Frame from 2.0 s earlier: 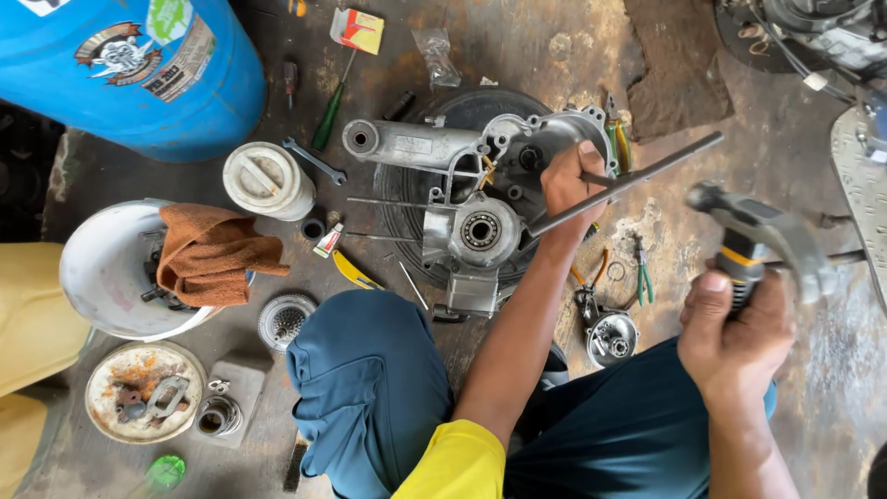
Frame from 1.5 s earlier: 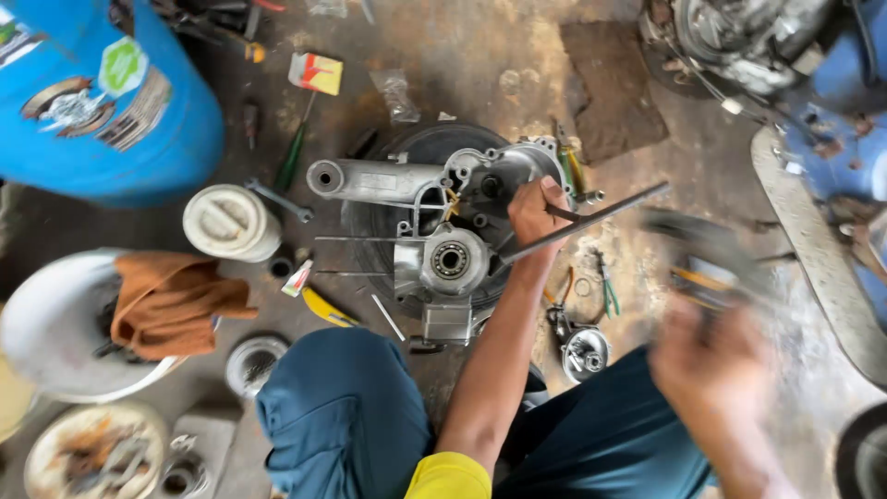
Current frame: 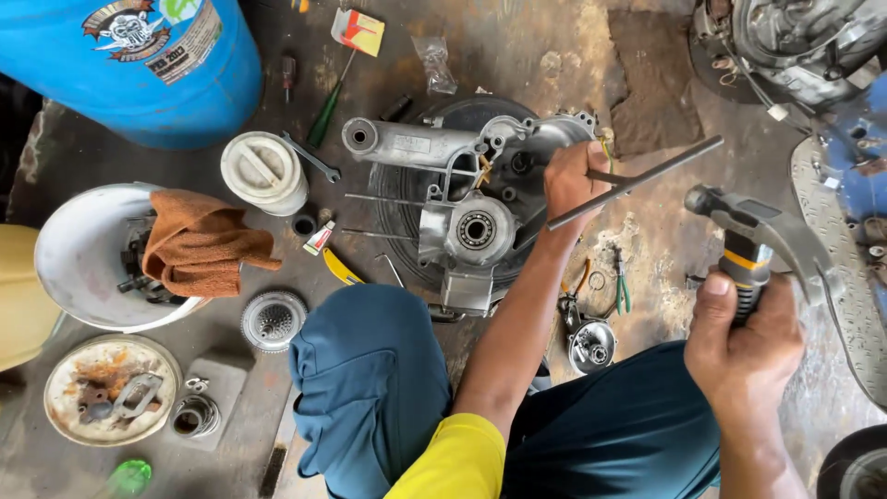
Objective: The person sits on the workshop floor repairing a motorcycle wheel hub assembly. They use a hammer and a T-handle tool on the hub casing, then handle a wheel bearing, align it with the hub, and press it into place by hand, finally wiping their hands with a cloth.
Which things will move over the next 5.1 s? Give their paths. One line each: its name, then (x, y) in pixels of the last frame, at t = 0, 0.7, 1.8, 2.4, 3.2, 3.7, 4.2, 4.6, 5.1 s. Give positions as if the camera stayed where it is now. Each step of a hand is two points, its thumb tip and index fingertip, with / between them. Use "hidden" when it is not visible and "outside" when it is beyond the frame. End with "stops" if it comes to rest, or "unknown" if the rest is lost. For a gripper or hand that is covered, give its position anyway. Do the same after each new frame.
claw hammer with black and yellow handle: (744, 261) (714, 252) (671, 281) (677, 248) (796, 287) (857, 295) (881, 311) (738, 311) (654, 278)
T-handle socket wrench: (610, 179) (604, 168) (571, 191) (597, 179) (609, 174) (646, 174) (738, 257) (689, 259) (641, 241)
left hand: (597, 146)/(597, 166) (606, 147)/(603, 170) (573, 165)/(570, 184) (591, 162)/(589, 176) (592, 151)/(594, 161) (643, 169)/(636, 172) (803, 190)/(771, 219) (691, 254)/(656, 250) (596, 246)/(595, 248)
right hand: (716, 274)/(730, 275) (711, 301)/(720, 299) (642, 289)/(657, 299) (674, 276)/(691, 284) (729, 268)/(740, 269) (859, 288)/(808, 302) (749, 295)/(774, 286) (671, 301)/(676, 306) (622, 283)/(631, 283)

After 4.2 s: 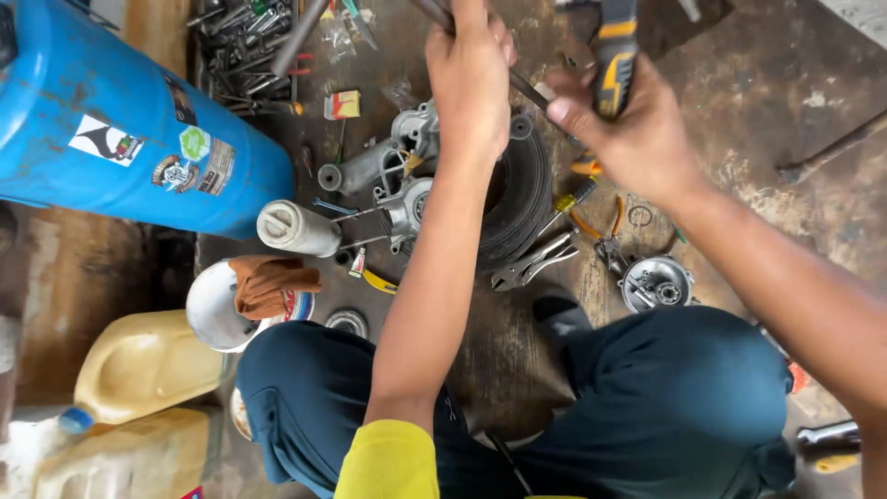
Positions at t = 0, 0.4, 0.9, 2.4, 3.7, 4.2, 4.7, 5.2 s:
claw hammer with black and yellow handle: (617, 49) (696, 93) (656, 99) (607, 115) stops
T-handle socket wrench: (516, 79) (634, 59) (633, 57) (644, 53) stops
aluminium engine and hub casing: (409, 169) (409, 169) (409, 169) (389, 93) (419, 104) stops
steel ball bearing: hidden hidden hidden hidden (644, 108) (638, 115) (600, 128) (514, 120)
left hand: outside/(490, 26) (612, 60)/(593, 77) (522, 121)/(525, 122) (446, 104)/(446, 96) (634, 113)/(619, 103) (632, 113)/(617, 101) (610, 125)/(585, 116) (521, 123)/(500, 107)
right hand: (564, 105)/(589, 73) (646, 119)/(661, 119) (642, 117)/(654, 109) (434, 129)/(416, 135) (650, 144)/(676, 62) (640, 151)/(664, 75) (579, 144)/(602, 90) (607, 142)/(620, 143)

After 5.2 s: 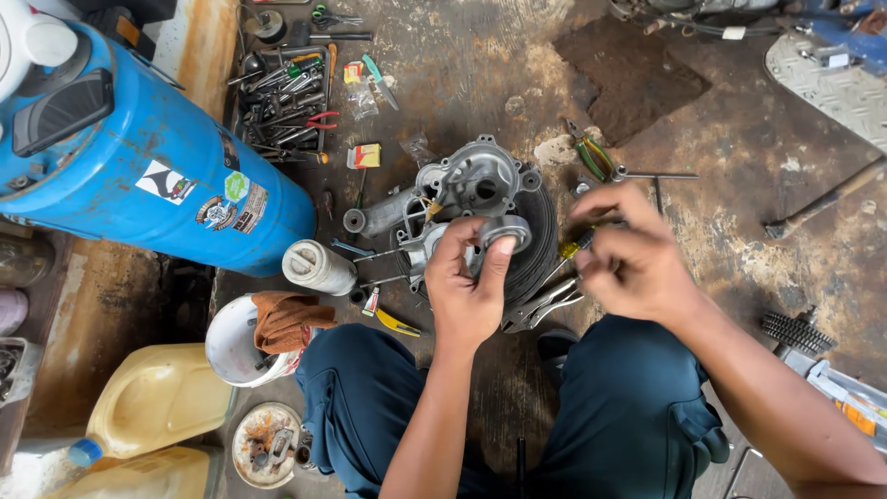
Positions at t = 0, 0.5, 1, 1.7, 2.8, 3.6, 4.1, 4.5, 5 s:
steel ball bearing: (506, 234) (525, 244) (496, 288) (503, 284) (502, 282) (505, 271) (490, 287) (493, 300) (494, 304)
left hand: (510, 237)/(498, 224) (538, 270)/(514, 206) (448, 255)/(481, 261) (525, 297)/(506, 242) (505, 276)/(504, 243) (504, 280)/(506, 238) (489, 278)/(498, 273) (483, 292)/(485, 291) (454, 290)/(472, 266)
right hand: (572, 264)/(585, 268) (532, 254)/(527, 241) (500, 294)/(497, 290) (505, 283)/(509, 284) (498, 292)/(500, 277) (502, 282)/(496, 260) (504, 309)/(497, 245) (504, 333)/(497, 273) (495, 336)/(498, 276)

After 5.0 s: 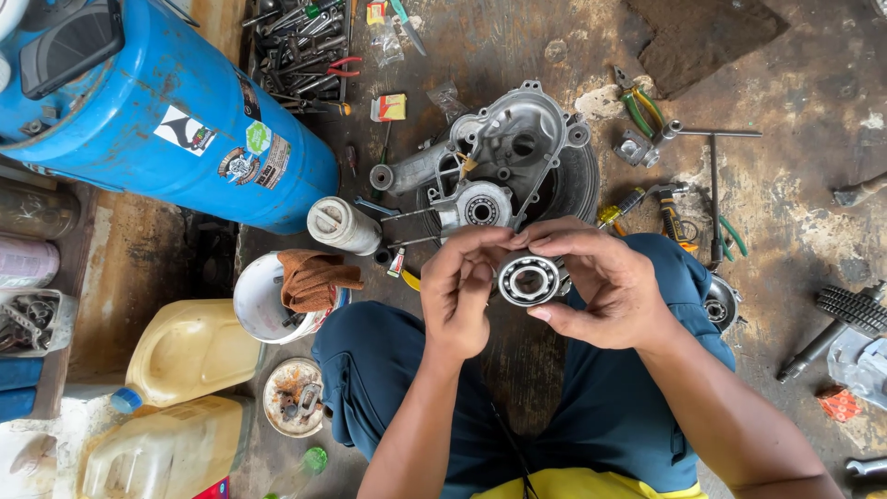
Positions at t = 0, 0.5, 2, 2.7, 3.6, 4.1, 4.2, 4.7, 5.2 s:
steel ball bearing: (528, 280) (531, 281) (533, 277) (531, 278) (539, 262) (540, 263) (541, 263) (525, 265) (525, 265)
left hand: (485, 263)/(506, 238) (489, 280)/(507, 243) (488, 276)/(509, 241) (504, 285)/(512, 239) (509, 267)/(528, 240) (521, 277)/(532, 245) (520, 276)/(532, 244) (537, 272)/(525, 254) (538, 267)/(525, 259)
right hand: (528, 314)/(535, 250) (532, 315)/(540, 251) (533, 311)/(543, 246) (533, 309)/(541, 249) (566, 260)/(553, 234) (569, 253)/(555, 236) (576, 247)/(553, 237) (528, 284)/(519, 232) (523, 266)/(520, 229)

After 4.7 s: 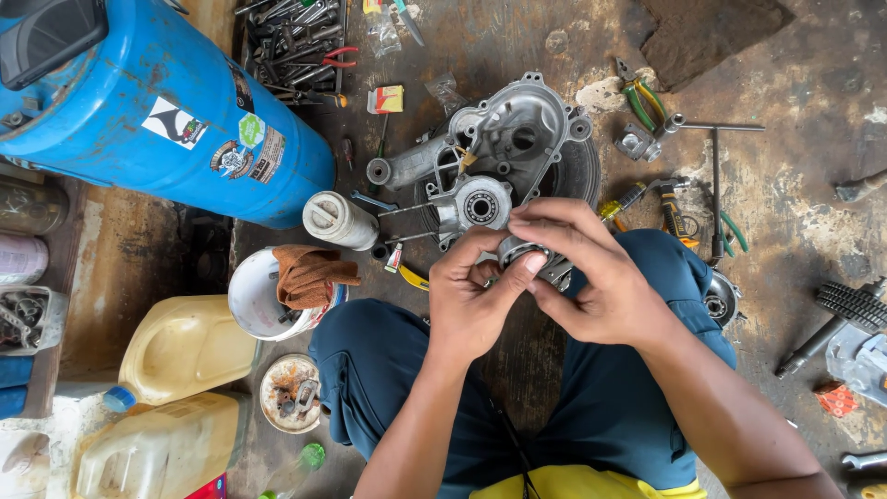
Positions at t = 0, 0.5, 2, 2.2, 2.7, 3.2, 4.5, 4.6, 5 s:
steel ball bearing: (525, 256) (525, 256) (519, 251) (525, 250) (649, 248) (789, 299) (482, 259) (468, 261) (456, 265)
steel ball bearing: (715, 305) (715, 305) (715, 305) (715, 305) (715, 305) (715, 305) (528, 237) (521, 234) (513, 238)
left hand: (537, 263)/(525, 245) (538, 259)/(525, 250) (537, 256)/(524, 247) (541, 258)/(528, 248) (659, 252)/(653, 242) (809, 307)/(796, 287) (544, 255)/(523, 230) (533, 251)/(512, 229) (515, 249)/(496, 231)
right hand: (528, 276)/(519, 223) (523, 258)/(520, 220) (548, 245)/(535, 233) (555, 245)/(542, 232) (778, 289)/(765, 269) (716, 320)/(734, 297) (545, 251)/(549, 215) (527, 249)/(532, 214) (538, 240)/(522, 222)

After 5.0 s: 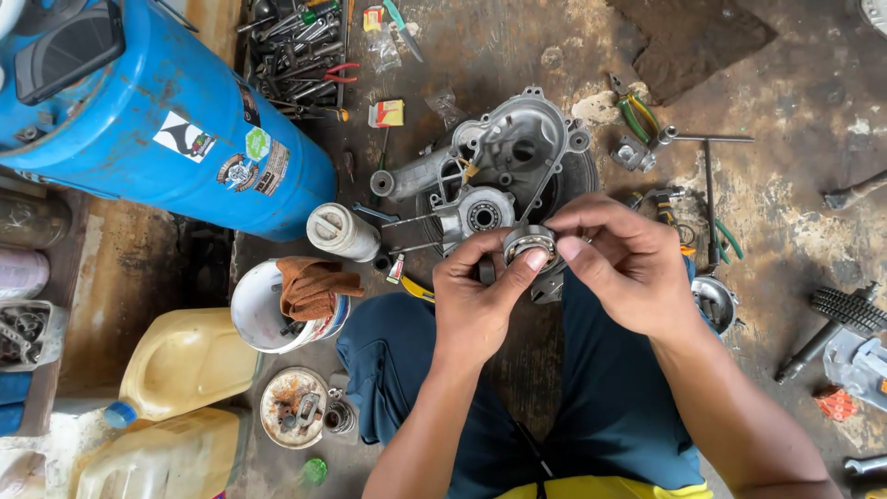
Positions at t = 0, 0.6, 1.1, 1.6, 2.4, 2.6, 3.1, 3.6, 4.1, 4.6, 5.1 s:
steel ball bearing: (486, 270) (495, 268) (496, 268) (493, 270) (485, 268) (484, 270) (489, 286) (496, 306) (487, 297) (470, 275) (491, 293)
steel ball bearing: (531, 248) (533, 249) (532, 251) (532, 252) (521, 246) (518, 248) (551, 289) (544, 307) (545, 299) (582, 261) (584, 257)
left hand: (543, 255)/(524, 238) (548, 255)/(531, 240) (548, 256)/(531, 241) (549, 257)/(530, 243) (534, 251)/(518, 238) (533, 253)/(515, 240) (552, 280)/(572, 292) (537, 277)/(519, 269) (528, 270)/(509, 251) (506, 246)/(479, 197) (534, 265)/(521, 230)
right hand: (568, 245)/(552, 229) (564, 246)/(557, 227) (564, 246)/(557, 227) (563, 244)/(556, 226) (570, 271)/(552, 215) (569, 273)/(572, 260) (571, 326)/(571, 194) (551, 344)/(626, 237) (541, 328)/(576, 254) (643, 265)/(603, 191) (638, 261)/(611, 210)

